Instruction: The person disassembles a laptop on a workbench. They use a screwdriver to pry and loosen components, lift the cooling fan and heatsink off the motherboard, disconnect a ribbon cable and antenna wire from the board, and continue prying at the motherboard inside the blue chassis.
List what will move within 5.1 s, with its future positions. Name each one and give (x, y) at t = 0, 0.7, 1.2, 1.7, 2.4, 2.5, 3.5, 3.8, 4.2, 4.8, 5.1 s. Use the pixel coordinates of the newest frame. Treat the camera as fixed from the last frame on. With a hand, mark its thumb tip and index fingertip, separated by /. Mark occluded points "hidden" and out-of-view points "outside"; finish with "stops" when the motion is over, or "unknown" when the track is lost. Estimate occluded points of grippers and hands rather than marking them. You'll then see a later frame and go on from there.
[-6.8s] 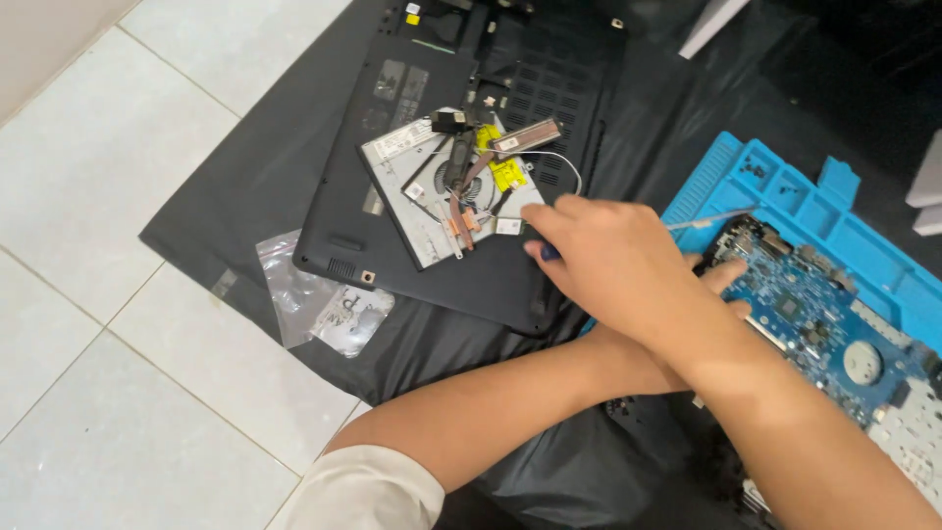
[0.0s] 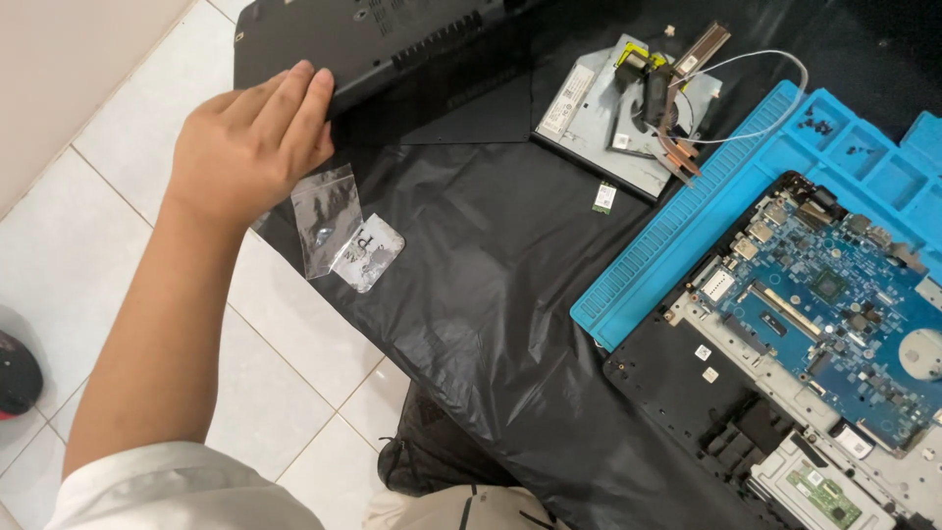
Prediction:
blue-handled screwdriver: hidden hidden hidden outside outside outside outside outside (900, 396) (890, 408) (891, 407)
black laptop bottom cover: (390, 37) (470, 82) (448, 91) (451, 101) stops
left hand: (323, 114)/(319, 86) (453, 234)/(456, 188) (462, 231)/(504, 162) (663, 422)/(681, 316) (765, 368)/(782, 305) (764, 366)/(784, 309) (774, 408)/(781, 338) (755, 397)/(780, 328) (782, 270)/(805, 249) (783, 273)/(804, 251) (788, 271)/(797, 256)

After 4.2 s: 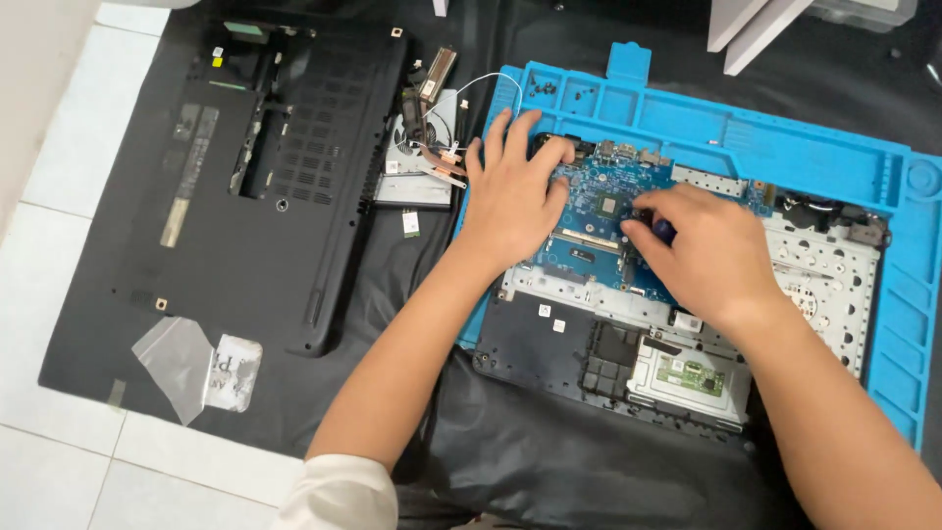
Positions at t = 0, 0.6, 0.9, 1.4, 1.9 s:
blue-handled screwdriver: (667, 230) (672, 243) (673, 242) (674, 240) (704, 240)
right hand: (629, 226)/(638, 208) (632, 241)/(643, 203) (634, 237)/(643, 202) (633, 236)/(643, 201) (652, 243)/(661, 205)

